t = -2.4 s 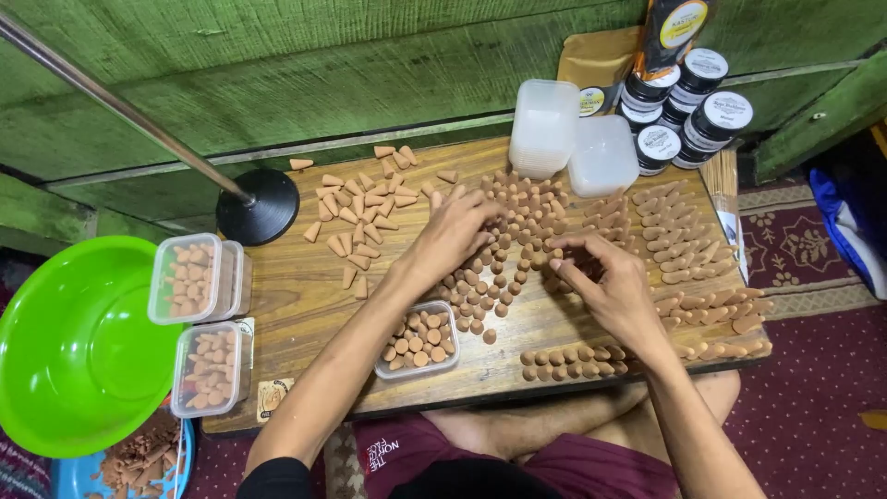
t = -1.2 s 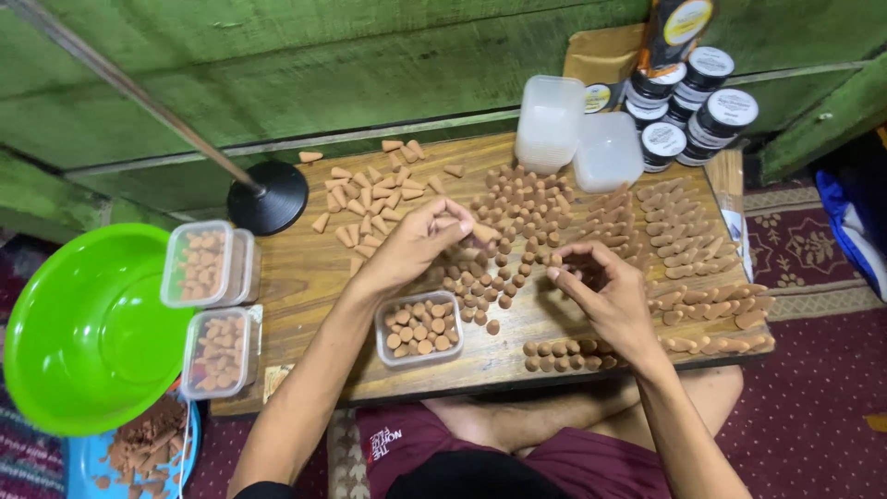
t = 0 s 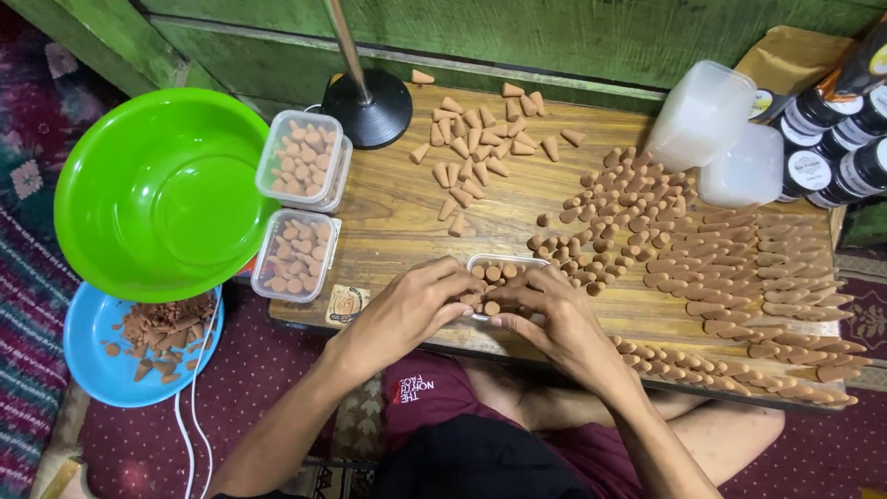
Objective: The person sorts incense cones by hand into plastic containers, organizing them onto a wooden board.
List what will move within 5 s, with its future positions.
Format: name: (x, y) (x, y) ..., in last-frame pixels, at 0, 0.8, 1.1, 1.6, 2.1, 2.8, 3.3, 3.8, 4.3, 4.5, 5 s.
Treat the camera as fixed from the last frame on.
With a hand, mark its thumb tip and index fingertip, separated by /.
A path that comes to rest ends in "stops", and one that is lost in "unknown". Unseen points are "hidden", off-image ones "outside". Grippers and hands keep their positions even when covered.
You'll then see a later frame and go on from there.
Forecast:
clear plastic container of incense cones: (504, 287) (504, 287) (504, 288) (504, 290) (507, 296) (511, 297) (520, 296) (525, 283) (522, 288) (520, 288) (490, 297)
brown incense cone: (470, 298) (462, 296) (465, 297) (467, 297) (474, 301) (473, 298) (462, 305) (475, 312) (477, 315) hidden hidden
left hand: (468, 306)/(475, 296) (456, 303)/(466, 289) (458, 304)/(468, 290) (460, 302)/(467, 290) (466, 305)/(473, 296) (464, 301)/(471, 286) (458, 313)/(464, 296) (472, 318)/(479, 306) (474, 321)/(487, 306) (461, 330)/(483, 316) (432, 327)/(450, 313)
right hand: (496, 321)/(492, 301) (493, 306)/(493, 305) (496, 309)/(500, 310) (503, 306)/(504, 305) (508, 312)/(511, 319) (509, 318)/(509, 308) (491, 325)/(497, 322) (502, 306)/(507, 305) (506, 301)/(503, 300) (531, 289)/(522, 286) (549, 289)/(538, 283)

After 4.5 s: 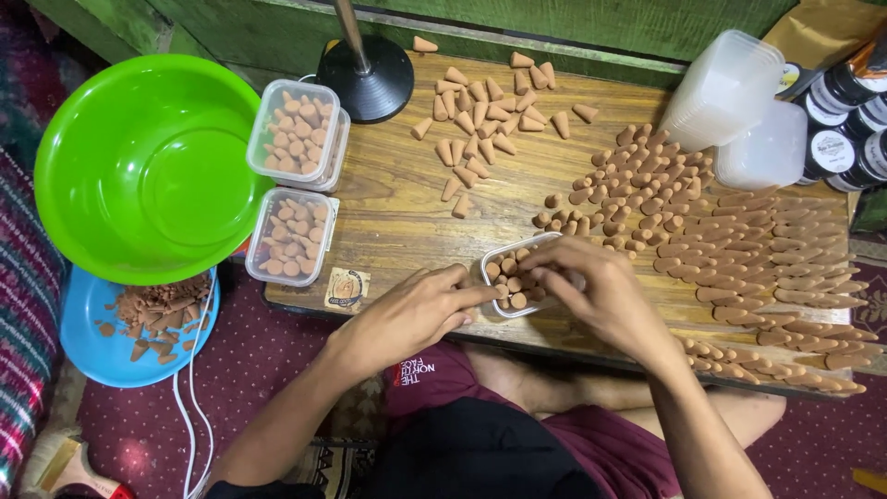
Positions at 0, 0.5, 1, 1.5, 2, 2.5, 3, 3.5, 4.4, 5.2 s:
clear plastic container of incense cones: (524, 274) (493, 283) (484, 284) (482, 284) (484, 265) (474, 271) (473, 272) (455, 265) (457, 265) (461, 261)
left hand: (464, 318)/(487, 304) (433, 314)/(451, 300) (426, 304)/(442, 298) (425, 300)/(444, 291) (429, 298)/(450, 286) (423, 288)/(438, 275) (421, 283)/(435, 278) (393, 291)/(400, 272) (426, 290)/(431, 287) (428, 289)/(439, 286)
right hand: (537, 276)/(527, 272) (555, 276)/(544, 270) (474, 310)/(470, 306) (455, 309)/(463, 304) (465, 304)/(478, 289) (476, 300)/(480, 297) (482, 291)/(480, 284) (435, 293)/(446, 291) (514, 262)/(508, 261) (507, 263)/(500, 263)

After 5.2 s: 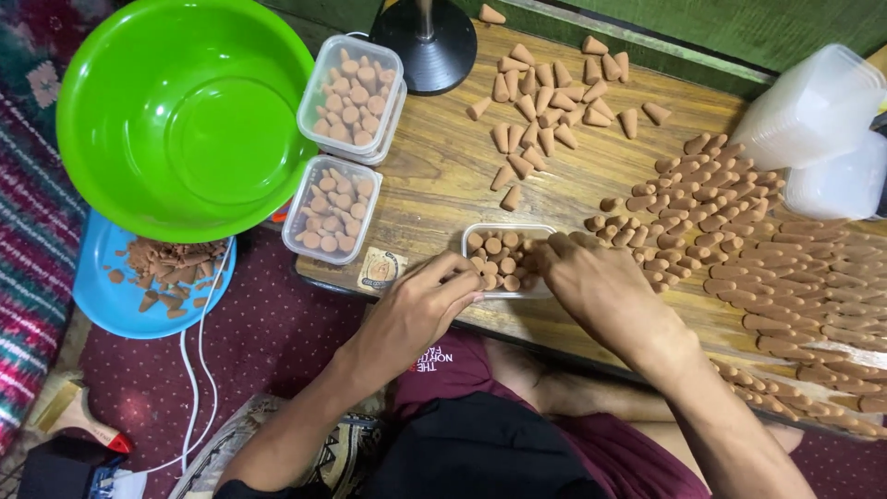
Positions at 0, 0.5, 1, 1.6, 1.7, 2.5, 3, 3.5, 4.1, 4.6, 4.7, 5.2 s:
clear plastic container of incense cones: (509, 261) (507, 256) (510, 258) (507, 257) (507, 257) (511, 260) (515, 261) (518, 263) (517, 263) (519, 264) stops
right hand: (558, 268)/(548, 267) (541, 269)/(548, 261) (523, 276)/(544, 278) (545, 259)/(557, 275) (537, 272)/(545, 267) (521, 274)/(536, 270) (516, 286)/(540, 282) (515, 279)/(529, 275) (514, 285)/(511, 277) (504, 284)/(496, 274) (514, 276)/(497, 272) (520, 294)/(511, 285)

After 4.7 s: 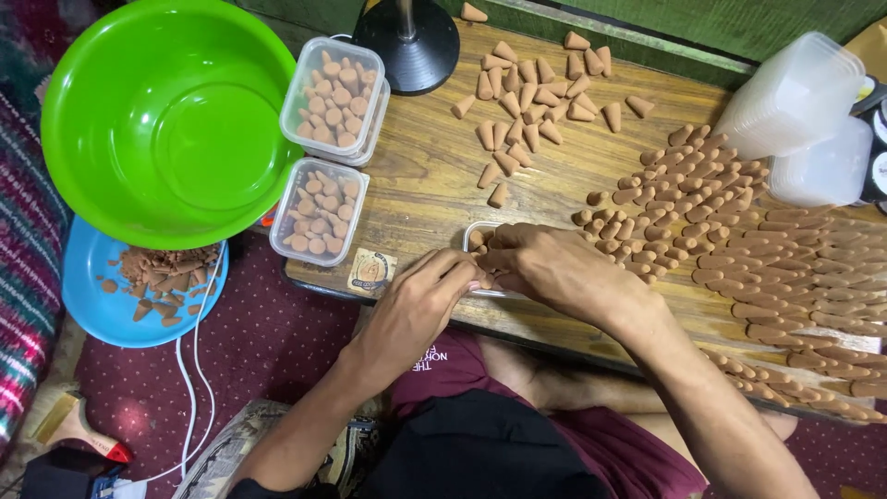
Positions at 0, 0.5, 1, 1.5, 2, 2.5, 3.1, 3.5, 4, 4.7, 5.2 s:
left hand: (475, 280)/(473, 284) (461, 282)/(486, 277) (464, 279)/(487, 276) (481, 282)/(487, 287) (484, 276)/(485, 279) (475, 265)/(475, 263) (470, 268)/(468, 261) (476, 269)/(474, 262) (476, 269)/(476, 268) (474, 268)/(475, 255) (466, 266)/(464, 263)
right hand: (504, 270)/(487, 267) (510, 288)/(502, 279) (497, 283)/(515, 285) (491, 281)/(505, 276) (496, 273)/(508, 277) (517, 289)/(516, 291) (509, 279)/(513, 276) (529, 289)/(536, 276) (525, 277)/(528, 271) (529, 274)/(527, 269) (508, 278)/(509, 276)

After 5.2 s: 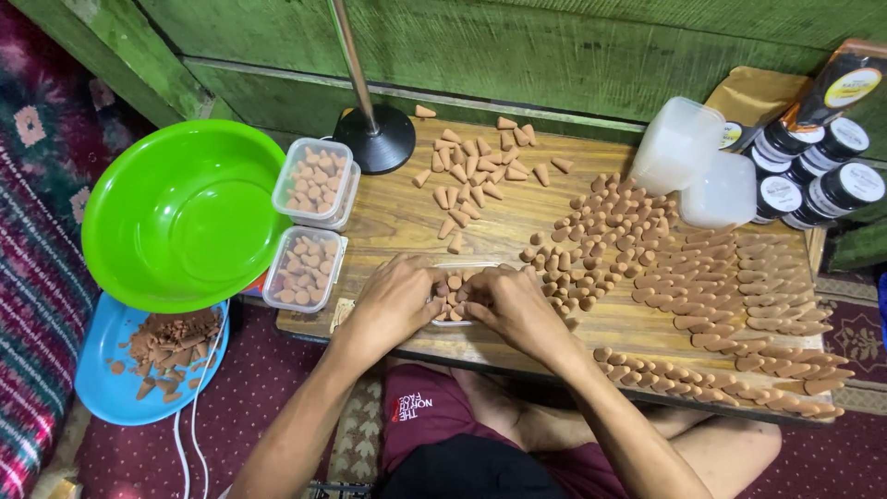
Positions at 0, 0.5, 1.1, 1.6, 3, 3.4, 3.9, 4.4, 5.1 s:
left hand: (436, 302)/(433, 299) (427, 305)/(434, 302) (451, 285)/(447, 273) (450, 281)/(447, 274) (445, 293)/(460, 284) (447, 324)/(454, 317) (435, 324)/(450, 316) (435, 313)/(442, 297) (459, 342)/(463, 320)
right hand: (471, 307)/(472, 306) (474, 301)/(473, 302) (484, 291)/(484, 290) (507, 287)/(494, 277) (503, 303)/(503, 298) (485, 325)/(485, 321) (475, 326)/(476, 310) (465, 322)/(466, 293) (495, 330)/(501, 331)

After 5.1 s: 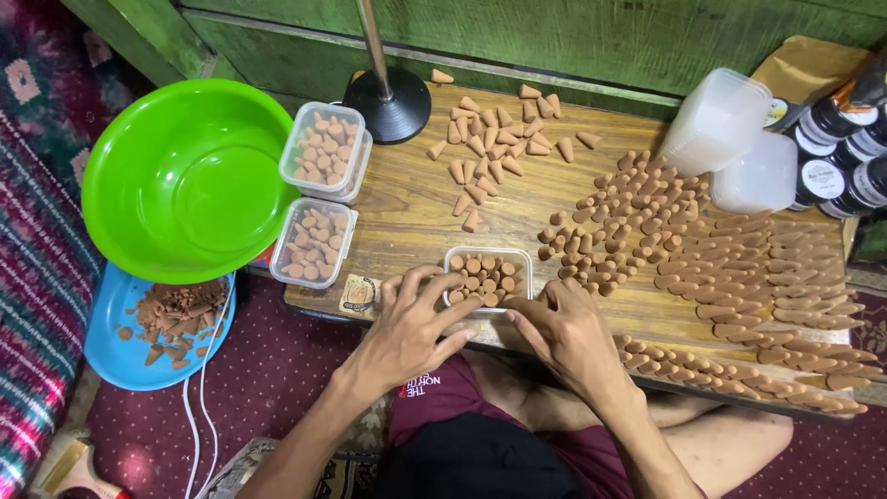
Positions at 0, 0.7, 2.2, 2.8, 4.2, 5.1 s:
left hand: (473, 327)/(477, 303) (473, 328)/(483, 301) (471, 313)/(475, 275) (458, 301)/(454, 264) (461, 299)/(461, 277) (474, 325)/(480, 300)
right hand: (511, 315)/(516, 317) (532, 312)/(524, 293) (526, 299)/(516, 278) (507, 287)/(497, 267) (533, 289)/(524, 270) (511, 318)/(508, 310)

